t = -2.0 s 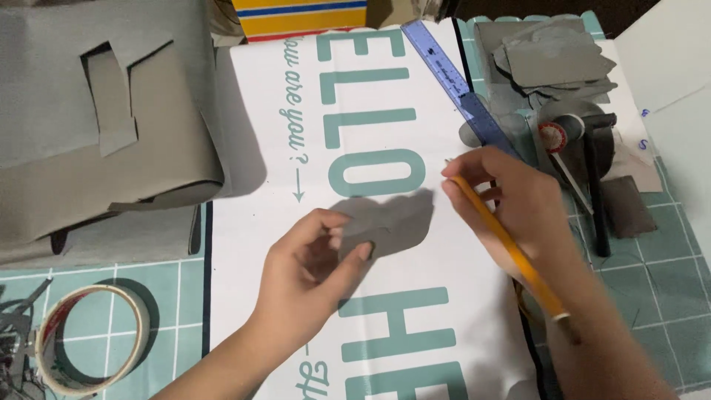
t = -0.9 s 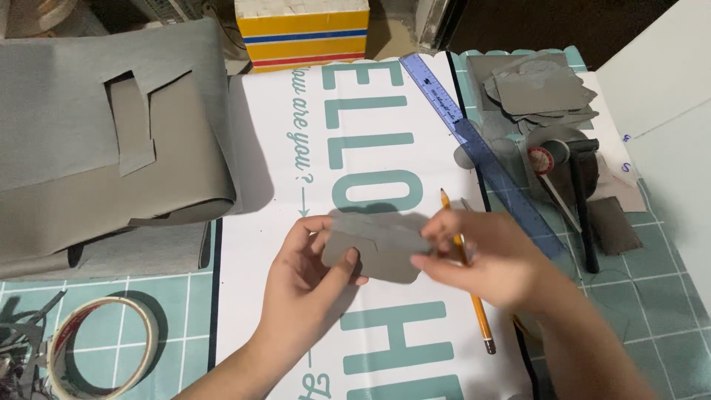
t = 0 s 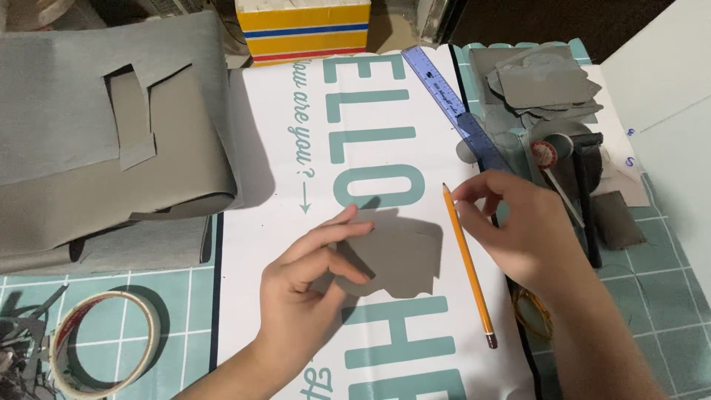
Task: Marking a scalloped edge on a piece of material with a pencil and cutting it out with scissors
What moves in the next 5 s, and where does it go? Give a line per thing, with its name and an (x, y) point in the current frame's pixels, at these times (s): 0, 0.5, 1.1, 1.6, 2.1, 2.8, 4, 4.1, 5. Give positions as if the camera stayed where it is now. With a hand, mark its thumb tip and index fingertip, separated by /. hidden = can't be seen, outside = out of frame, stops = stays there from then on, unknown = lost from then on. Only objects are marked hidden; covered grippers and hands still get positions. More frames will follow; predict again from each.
small gray leather piece with scalloped edge: (391, 256) (388, 230) (384, 252) (385, 254) (390, 262) (375, 264) (390, 312) (389, 301) (379, 292)
yellow pencil: (469, 264) (469, 264) (471, 269) (470, 276) (464, 294) stops
orange-handled scissors: (524, 300) (524, 300) (524, 300) (524, 300) (524, 300) (532, 281) (522, 328) (531, 319) (445, 382)
left hand: (333, 276)/(361, 287) (367, 260)/(353, 222) (374, 281)/(362, 224) (378, 283)/(365, 243) (375, 286)/(371, 252) (371, 294)/(358, 258) (394, 322)/(396, 293) (397, 327)/(398, 298) (385, 321)/(367, 313)
right hand: (461, 205)/(456, 204) (453, 222)/(460, 208) (452, 231)/(454, 205) (447, 233)/(456, 214) (464, 228)/(478, 225) (555, 335)/(587, 313) (442, 350)/(459, 337) (438, 341)/(456, 333) outside

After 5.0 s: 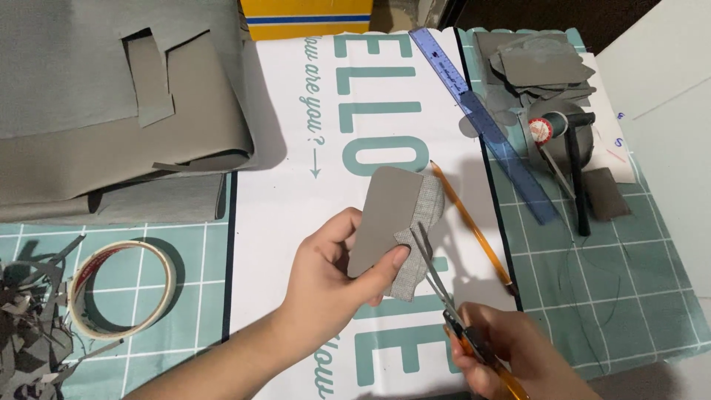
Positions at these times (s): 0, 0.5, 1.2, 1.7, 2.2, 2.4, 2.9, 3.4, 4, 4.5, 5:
small gray leather piece with scalloped edge: (396, 231) (398, 236) (398, 239) (397, 233) (395, 236) (393, 235) (382, 248) (401, 266) (406, 267) (408, 271) (405, 291)
orange-handled scissors: (453, 313) (452, 315) (449, 315) (451, 311) (446, 308) (444, 306) (442, 300) (448, 296) (445, 298) (547, 237) (480, 285)
left hand: (401, 255)/(383, 251) (404, 260)/(377, 257) (405, 260)/(371, 263) (412, 267)/(387, 254) (415, 267)/(402, 233) (413, 265)/(402, 233) (420, 267)/(424, 274) (402, 252)/(398, 261) (405, 256)/(408, 254) (413, 265)/(413, 256) (411, 259)/(401, 268)
right hand: (455, 363)/(458, 360) (452, 358)/(458, 360) (453, 365)/(462, 362) (450, 357)/(462, 361) (448, 360)/(456, 357) (445, 359)/(453, 357) (443, 353)/(416, 327) (445, 341)/(444, 342) (447, 332)/(437, 342) (480, 293)/(503, 285) (461, 329)/(461, 309)

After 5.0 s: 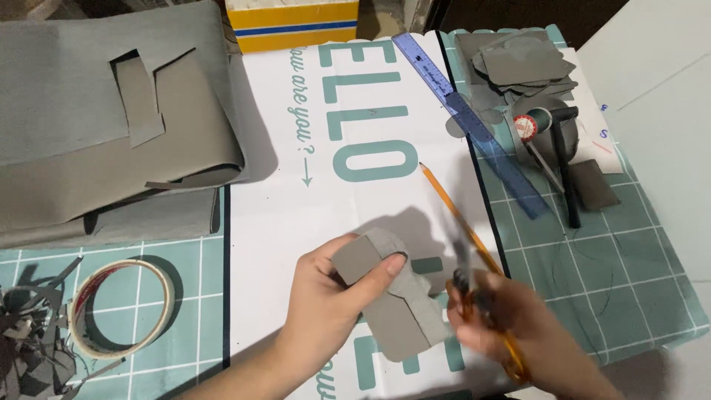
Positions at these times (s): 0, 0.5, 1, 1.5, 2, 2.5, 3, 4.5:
small gray leather piece with scalloped edge: (393, 293) (399, 287) (399, 293) (400, 296) (404, 296) (405, 300) (410, 306) (388, 292)
orange-handled scissors: (469, 283) (485, 251) (454, 298) (455, 303) (455, 308) (453, 308) (450, 298) (465, 317)
left hand: (397, 262)/(388, 271) (396, 261)/(408, 258) (397, 267)/(402, 261) (400, 270)/(405, 260) (402, 271)/(402, 267) (400, 269)/(404, 266) (404, 277)/(388, 291) (401, 272)/(391, 275)
right hand: (456, 328)/(454, 307) (435, 314)/(445, 298) (458, 351)/(457, 347) (458, 351)/(466, 350) (453, 348)/(451, 345) (469, 351)/(446, 351) (479, 349)/(441, 352) (476, 365)/(497, 359)

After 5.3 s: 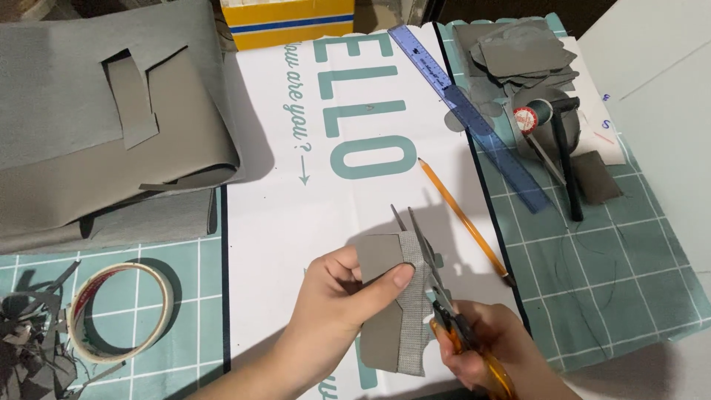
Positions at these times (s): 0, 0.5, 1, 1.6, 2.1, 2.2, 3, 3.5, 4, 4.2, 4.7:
small gray leather piece with scalloped edge: (394, 303) (422, 306) (443, 308) (441, 304) (423, 304) (411, 302) (386, 280) (389, 237) (411, 252) (421, 246) (445, 265)
orange-handled scissors: (443, 302) (433, 260) (425, 237) (422, 230) (423, 236) (427, 247) (451, 302) (487, 237) (498, 200) (498, 204) (459, 161)
left hand: (404, 272)/(402, 278) (412, 280)/(419, 279) (398, 266)/(391, 292) (395, 266)/(388, 287) (393, 258)/(388, 278) (391, 255)/(378, 277) (380, 245)/(364, 261) (364, 239)/(346, 233) (384, 256)/(367, 253) (390, 259)/(377, 249) (423, 289)/(398, 276)
right hand: (446, 351)/(454, 357) (458, 343)/(442, 336) (478, 324)/(473, 324) (487, 323)/(469, 329) (462, 331)/(444, 322) (441, 351)/(441, 340) (452, 352)/(460, 355) (493, 276)/(505, 258) (516, 227)/(516, 220) (516, 233)/(525, 228) (490, 272)/(490, 281)

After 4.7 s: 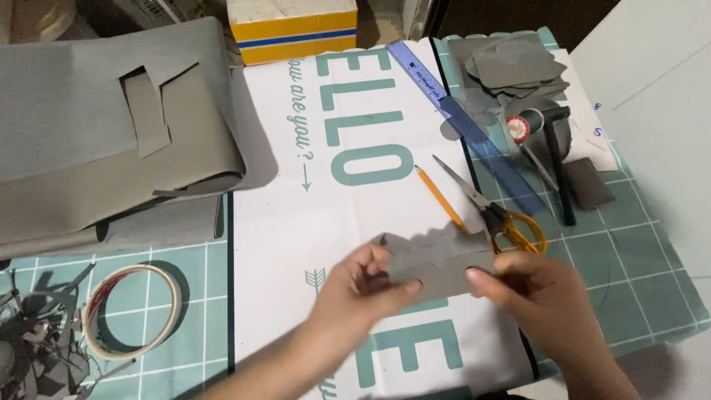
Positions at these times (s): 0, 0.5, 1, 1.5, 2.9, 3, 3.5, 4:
small gray leather piece with scalloped edge: (438, 267) (516, 205) (434, 237) (409, 251) (386, 232) (385, 228) (389, 217) (397, 207)
left hand: (416, 288)/(393, 276) (413, 289)/(403, 220) (178, 370)/(182, 356) (33, 394)/(19, 362) (386, 248)/(374, 235) (390, 241)/(374, 228) (382, 235)/(377, 213) (368, 224)/(373, 226)
right hand: (482, 273)/(482, 282) (549, 239)/(541, 241) (474, 265)/(468, 263) (450, 277)/(454, 282) (435, 193)/(445, 208) (427, 227)/(420, 200) (427, 215)/(427, 198) (463, 168)/(460, 154)

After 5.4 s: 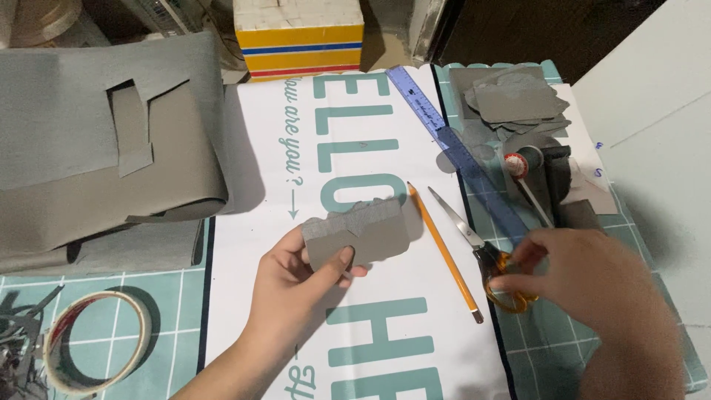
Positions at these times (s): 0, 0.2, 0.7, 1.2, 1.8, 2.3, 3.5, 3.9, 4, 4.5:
small gray leather piece with scalloped edge: (355, 234) (355, 236) (332, 253) (365, 281) (345, 279) (341, 274) (338, 271) (338, 270) (338, 268) (334, 259)
orange-handled scissors: (481, 249) (482, 250) (481, 243) (544, 273) (441, 299) (443, 301) (425, 313) (428, 320) (430, 320) (438, 327)
left hand: (348, 253)/(348, 237) (350, 257)/(346, 231) (346, 269)/(337, 254) (372, 301)/(364, 287) (360, 293)/(357, 293) (357, 288)/(356, 286) (357, 287)/(352, 279) (354, 286)/(347, 276) (354, 284)/(347, 264) (349, 281)/(338, 268)
right hand: (491, 282)/(522, 277) (501, 284)/(523, 270) (505, 278)/(515, 282) (436, 287)/(466, 295) (433, 352)/(471, 343) (439, 352)/(483, 343) (414, 356)/(437, 368) (421, 360)/(441, 377) (426, 361)/(442, 376) (441, 373)/(455, 382)

